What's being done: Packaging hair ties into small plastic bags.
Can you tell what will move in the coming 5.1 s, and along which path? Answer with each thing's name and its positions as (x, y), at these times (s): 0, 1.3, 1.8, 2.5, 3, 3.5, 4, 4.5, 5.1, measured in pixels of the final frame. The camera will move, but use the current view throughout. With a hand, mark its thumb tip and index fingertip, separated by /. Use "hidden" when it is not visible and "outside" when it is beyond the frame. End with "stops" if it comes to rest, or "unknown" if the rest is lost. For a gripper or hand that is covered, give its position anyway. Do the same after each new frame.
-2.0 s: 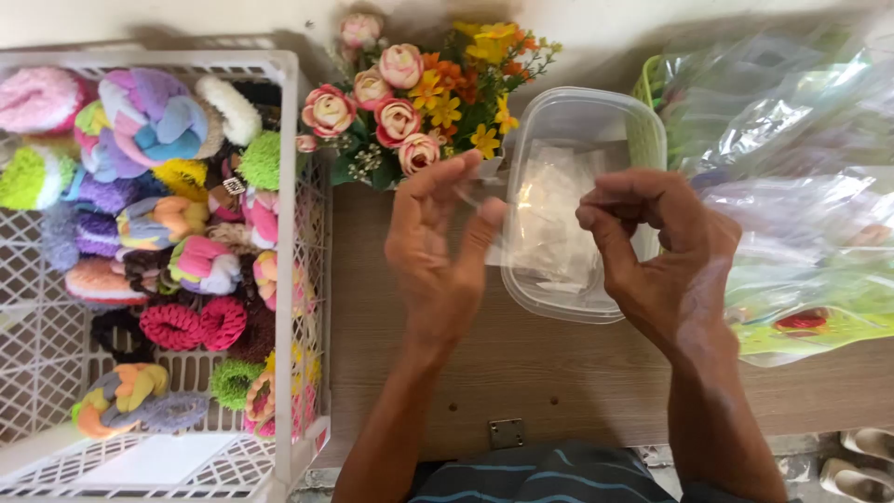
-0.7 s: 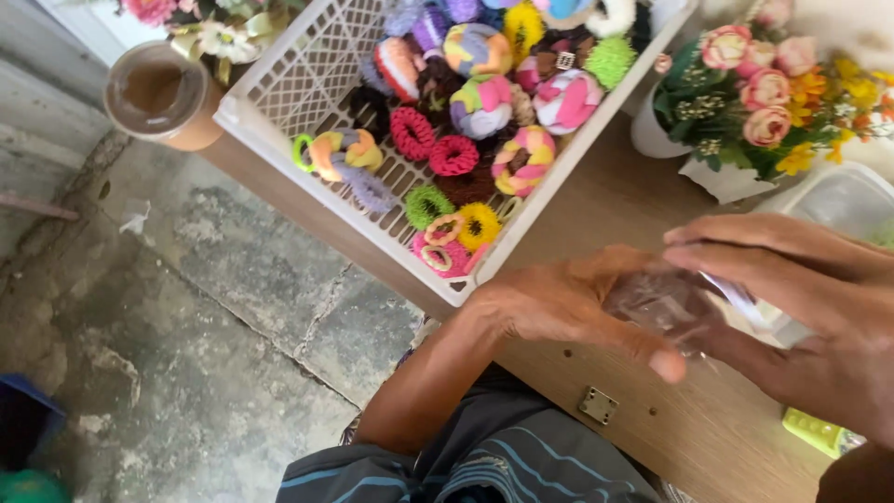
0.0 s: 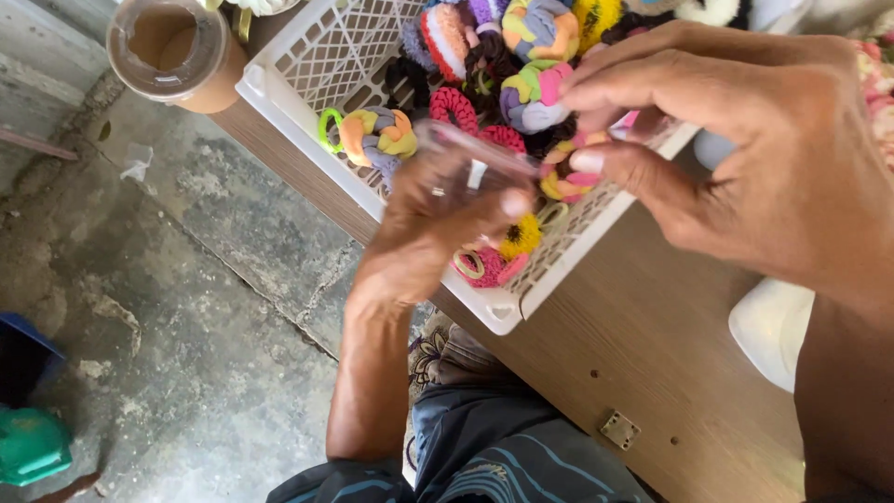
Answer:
small clear plastic bag: (468, 170) (358, 173) (396, 183) (552, 223) (740, 268) outside outside outside outside
pale green hair tie: (468, 263) (455, 270) (492, 124) (573, 238) (719, 287) outside outside outside hidden
left hand: (518, 201)/(518, 173) (399, 173)/(392, 149) (439, 202)/(416, 139) (626, 275)/(618, 186) (805, 368)/(825, 270) outside outside outside outside
right hand: (577, 147)/(567, 92) (446, 247)/(443, 245) (509, 123)/(504, 102) (609, 226)/(596, 195) (791, 312)/(777, 279) outside outside outside outside

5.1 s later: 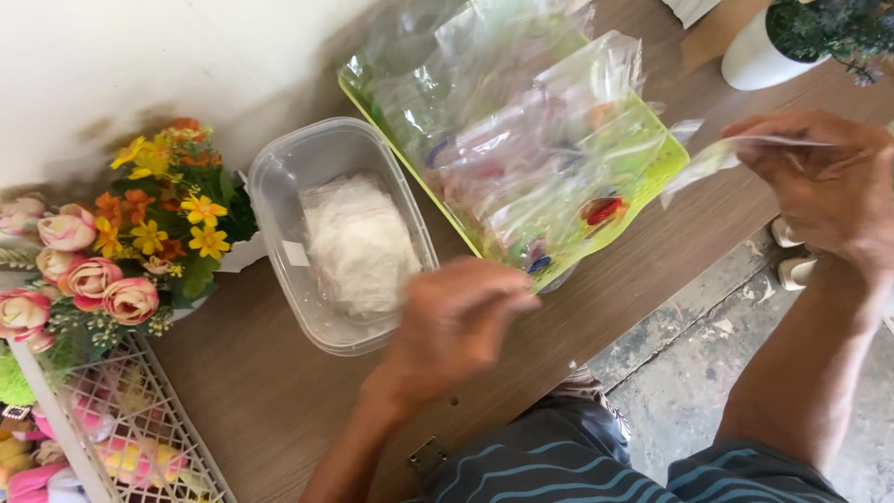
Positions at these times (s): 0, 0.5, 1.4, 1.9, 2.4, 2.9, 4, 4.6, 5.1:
small clear plastic bag: (726, 156) (648, 148) (604, 159) (588, 165) (588, 165) (588, 165) hidden hidden hidden
small clear plastic bag: hidden hidden hidden hidden hidden (320, 241) (283, 231) (260, 253) (203, 273)
left hand: (520, 302)/(527, 285) (577, 274)/(558, 243) (520, 232)/(520, 217) (526, 242)/(529, 228) (533, 283)/(538, 284) (243, 307)/(236, 303) (281, 285)/(228, 253) (222, 283)/(215, 270) (165, 299)/(153, 288)
right hand: (744, 141)/(744, 136) (674, 158)/(678, 142) (654, 164)/(650, 154) (632, 172)/(647, 110) unknown

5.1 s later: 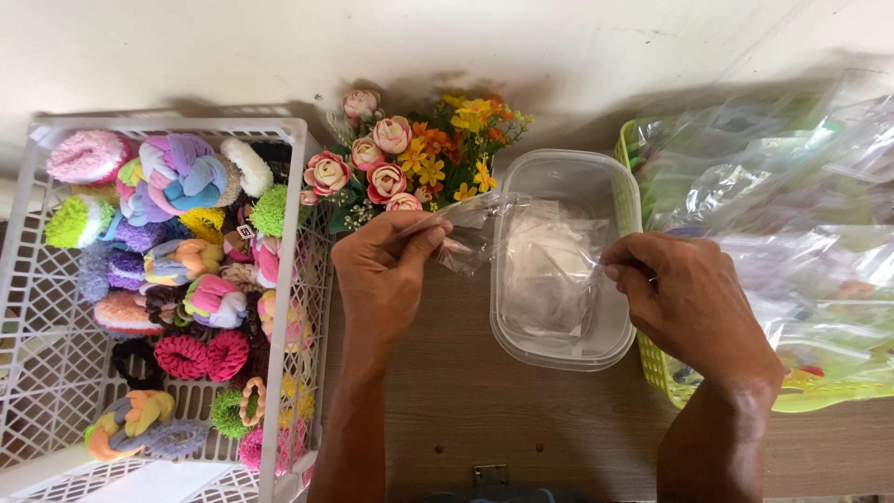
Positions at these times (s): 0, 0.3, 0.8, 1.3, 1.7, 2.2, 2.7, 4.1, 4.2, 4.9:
small clear plastic bag: (472, 231) (437, 204) (528, 233) (559, 245) (601, 223) (583, 223) (588, 223) (595, 257) (600, 260) (588, 255)
small clear plastic bag: (580, 251) (601, 246) hidden hidden hidden hidden hidden hidden hidden hidden
left hand: (438, 232)/(440, 220) (392, 215)/(390, 198) (476, 245)/(479, 231) (552, 261)/(530, 221) (580, 267)/(569, 229) (539, 244)/(547, 222) (543, 268)/(564, 234) (537, 218)/(528, 168) (545, 229)/(544, 183) (530, 243)/(531, 225)
right hand: (616, 269)/(610, 263) (634, 268)/(626, 262) (573, 252)/(571, 219) (588, 243)/(588, 236) (584, 265)/(574, 245) (601, 238)/(615, 231) (604, 249)/(608, 239) (624, 296)/(615, 291) (630, 298)/(624, 290) (604, 282)/(598, 259)

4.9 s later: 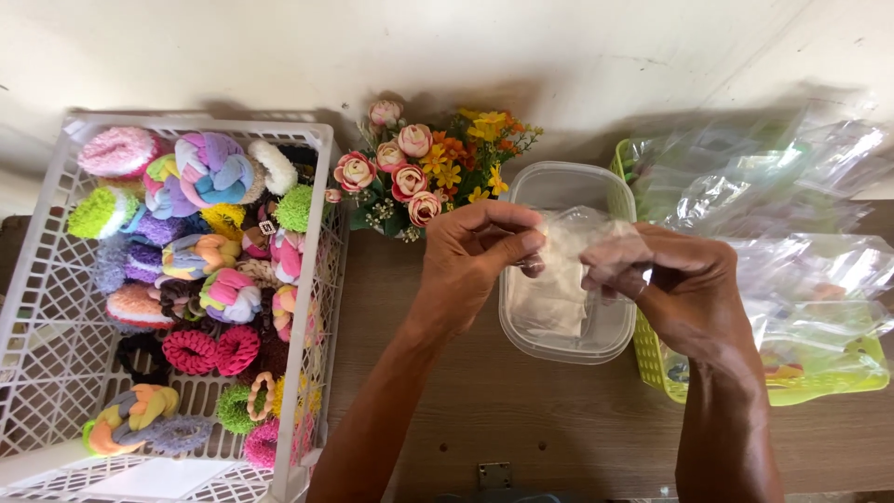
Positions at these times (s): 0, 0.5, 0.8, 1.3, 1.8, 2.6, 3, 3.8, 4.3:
small clear plastic bag: (587, 251) (586, 256) (534, 281) (428, 318) (314, 358) (68, 431) (71, 427) (50, 448) (224, 323)
peach braided hair tie: (261, 395) (261, 395) (261, 395) (261, 395) (261, 395) (261, 395) (218, 384) (221, 355) (223, 328)
left hand: (534, 239)/(535, 223) (543, 317)/(503, 184) (532, 312)/(515, 237) (419, 326)/(396, 303) (312, 351)/(290, 342) (77, 415)/(32, 433) (106, 406)/(27, 422) (127, 407)/outside (219, 398)/(80, 374)
right hand: (601, 275)/(597, 253) (564, 294)/(568, 244) (532, 312)/(524, 269) (460, 318)/(459, 294) (301, 356)/(290, 349) (232, 379)/(219, 376) (224, 380)/(228, 372) (27, 477)/outside (227, 315)/(221, 312)

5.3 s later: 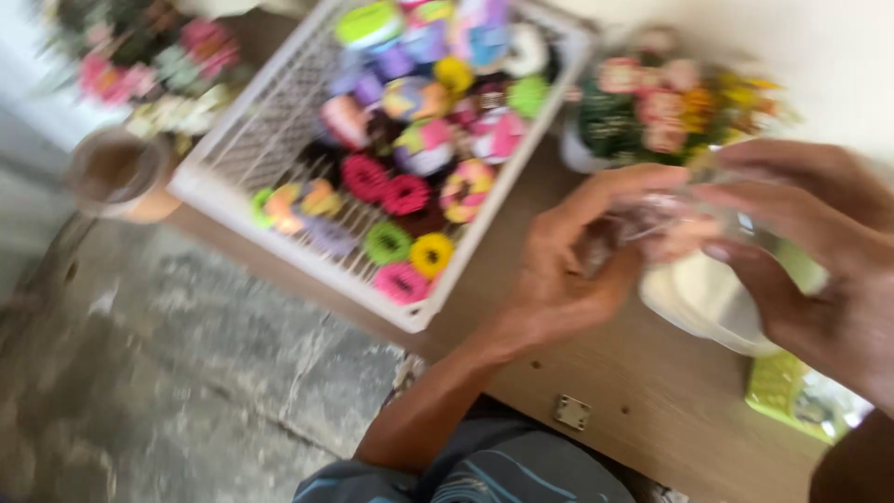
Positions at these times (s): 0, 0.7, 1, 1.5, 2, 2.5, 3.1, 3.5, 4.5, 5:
small clear plastic bag: (664, 217) (867, 263) (875, 262) (854, 238) (828, 228) (811, 232) (836, 264) outside outside (892, 435)
peach braided hair tie: (682, 235) (888, 298) (876, 280) (850, 256) (825, 233) (809, 248) (840, 287) hidden hidden hidden
left hand: (643, 244)/(668, 183) (869, 295)/outside (859, 283)/outside (825, 250)/outside (809, 236)/(847, 186) (805, 238)/(825, 204) (829, 270)/(852, 246) (884, 376)/outside (832, 432)/(891, 439) (832, 420)/outside
right hand: (710, 245)/(705, 187) outside (893, 268)/outside (873, 243)/outside (890, 224)/outside (848, 241)/(893, 211) (885, 278)/outside outside outside outside

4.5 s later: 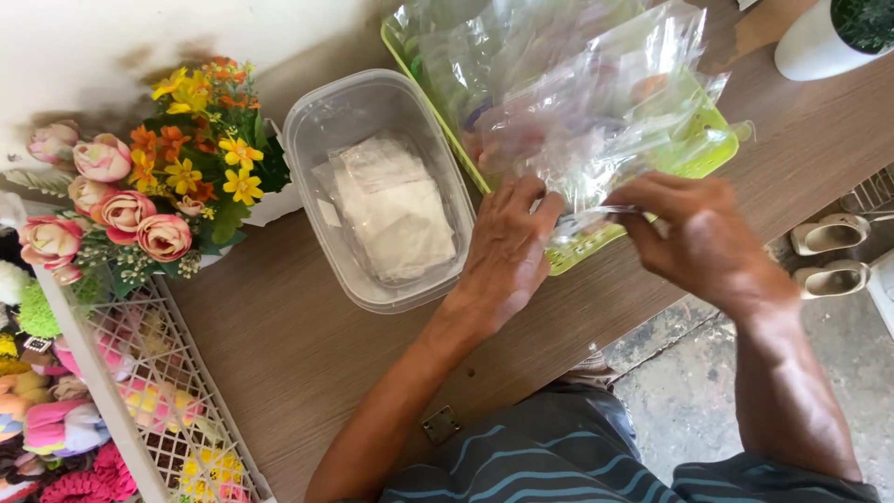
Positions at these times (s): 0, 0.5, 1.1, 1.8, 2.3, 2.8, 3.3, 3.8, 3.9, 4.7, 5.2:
small clear plastic bag: (590, 196) (561, 199) hidden hidden hidden hidden hidden hidden hidden hidden hidden
small clear plastic bag: hidden hidden (321, 193) (335, 190) (303, 193) (312, 148) (336, 136) (324, 121) (320, 119) (334, 129) (340, 135)
small clear plastic bag: hidden hidden hidden hidden hidden hidden (358, 187) (381, 204) (379, 202) (241, 175) (247, 181)
left hand: (534, 247)/(560, 210) (517, 252)/(537, 210) (310, 243)/(301, 218) (305, 247)/(300, 220) (303, 197)/(289, 164) (308, 193)/(305, 170) (379, 214)/(375, 184) (364, 186)/(367, 173) (359, 188)/(361, 178) (224, 217)/(197, 174) (212, 208)/(190, 178)
right hand: (615, 216)/(603, 212) (602, 222)/(584, 192) (366, 228)/(349, 194) (370, 181)/(367, 182) (322, 184)/(327, 161) (358, 145)/(353, 78) (387, 105)/(384, 63) (396, 87)/(402, 62) (396, 89)/(402, 64) (390, 125)/(384, 103) (386, 130)/(386, 108)

